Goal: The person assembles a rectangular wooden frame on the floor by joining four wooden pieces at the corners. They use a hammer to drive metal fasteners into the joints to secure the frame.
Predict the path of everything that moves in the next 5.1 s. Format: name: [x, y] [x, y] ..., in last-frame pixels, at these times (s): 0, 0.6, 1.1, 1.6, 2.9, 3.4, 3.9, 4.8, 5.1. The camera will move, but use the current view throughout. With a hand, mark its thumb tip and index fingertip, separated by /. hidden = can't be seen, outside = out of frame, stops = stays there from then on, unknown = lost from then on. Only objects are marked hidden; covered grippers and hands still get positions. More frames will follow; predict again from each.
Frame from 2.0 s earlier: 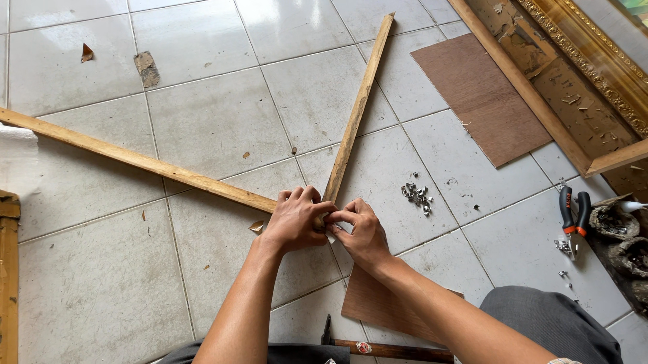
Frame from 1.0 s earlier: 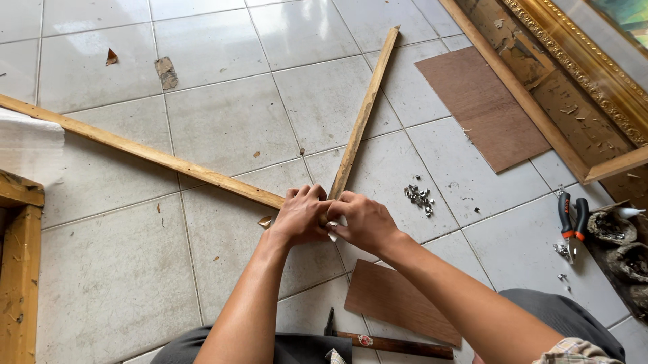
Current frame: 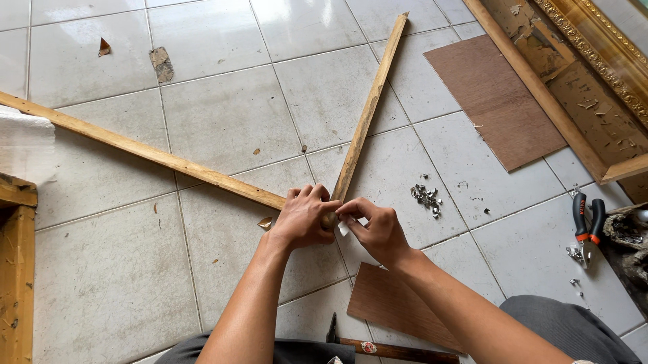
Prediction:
hammer with wooden handle: [382, 349] [382, 349] [382, 349] [382, 349] [382, 349] [365, 339] [370, 240] [360, 251] [360, 249]
right hand: [344, 217]/[339, 212] [335, 222]/[332, 220] [333, 222]/[333, 221] [334, 223]/[333, 221] [331, 264]/[338, 263] [363, 354]/[362, 326] [362, 240]/[352, 208] [354, 252]/[342, 222] [361, 250]/[344, 215]

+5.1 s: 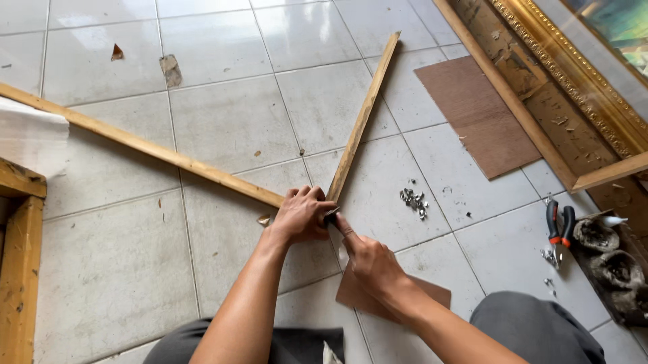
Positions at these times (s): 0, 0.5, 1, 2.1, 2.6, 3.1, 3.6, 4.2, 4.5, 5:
hammer with wooden handle: [353, 245] [359, 235] [357, 235] [383, 269] stops
small metal fastener: hidden hidden hidden hidden hidden hidden [414, 205] [375, 209] [355, 211] [321, 215]
left hand: [325, 234]/[336, 212] [325, 234]/[335, 213] [319, 233]/[326, 214] [313, 229]/[340, 195] [316, 223]/[314, 213] [374, 240]/[383, 205] [347, 221]/[355, 192] [311, 209]/[308, 204] stops
right hand: [354, 245]/[339, 213] [349, 240]/[349, 208] [347, 237]/[339, 208] [357, 245]/[370, 260] [335, 202]/[324, 197] [408, 213]/[406, 206] [418, 212]/[416, 207] [345, 199]/[338, 188] [327, 210]/[314, 192] [327, 211]/[322, 178]

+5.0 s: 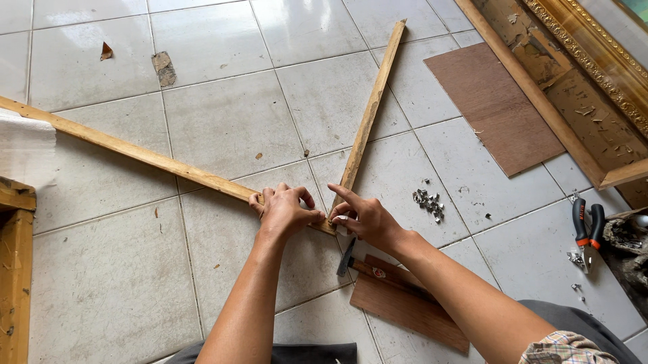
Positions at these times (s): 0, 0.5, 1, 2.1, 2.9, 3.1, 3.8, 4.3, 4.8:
hammer with wooden handle: [393, 280] [393, 280] [391, 269] [368, 233] [366, 232] [364, 242] [392, 279] [395, 289] [395, 289]
left hand: [321, 215]/[312, 208] [323, 216]/[313, 208] [321, 218]/[311, 205] [323, 219]/[292, 178] [323, 218]/[290, 178] [322, 220]/[290, 179] [335, 232]/[314, 190] [338, 236]/[319, 210] [340, 234]/[320, 208]
right hand: [336, 217]/[329, 182] [343, 218]/[349, 212] [367, 275]/[379, 263] [356, 237]/[343, 203] [357, 234]/[343, 201] [356, 238]/[343, 208] [361, 252]/[392, 279] [336, 199]/[332, 200] [348, 201]/[346, 177]

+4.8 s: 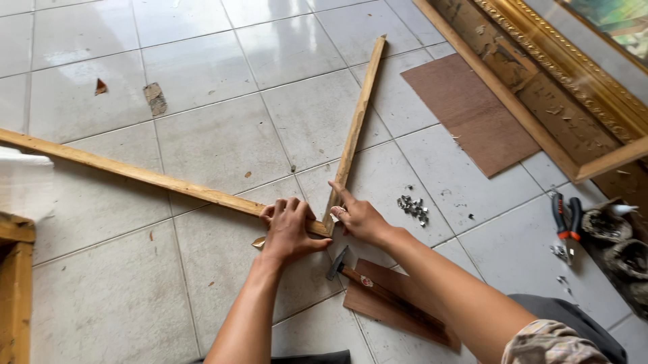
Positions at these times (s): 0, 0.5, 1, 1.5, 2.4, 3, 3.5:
long dark-stained wooden strip: hidden hidden hidden hidden outside [475, 239] [267, 228]
left hand: [328, 243]/[308, 220] [336, 244]/[316, 221] [334, 238]/[317, 224] [332, 243]/[317, 218] outside [228, 118]/[238, 132] [225, 212]/[219, 214]
right hand: [333, 210]/[331, 188] [370, 221]/[377, 248] [419, 200]/[417, 196] [395, 202]/[393, 199] outside [542, 290]/[537, 269] [273, 247]/[267, 224]

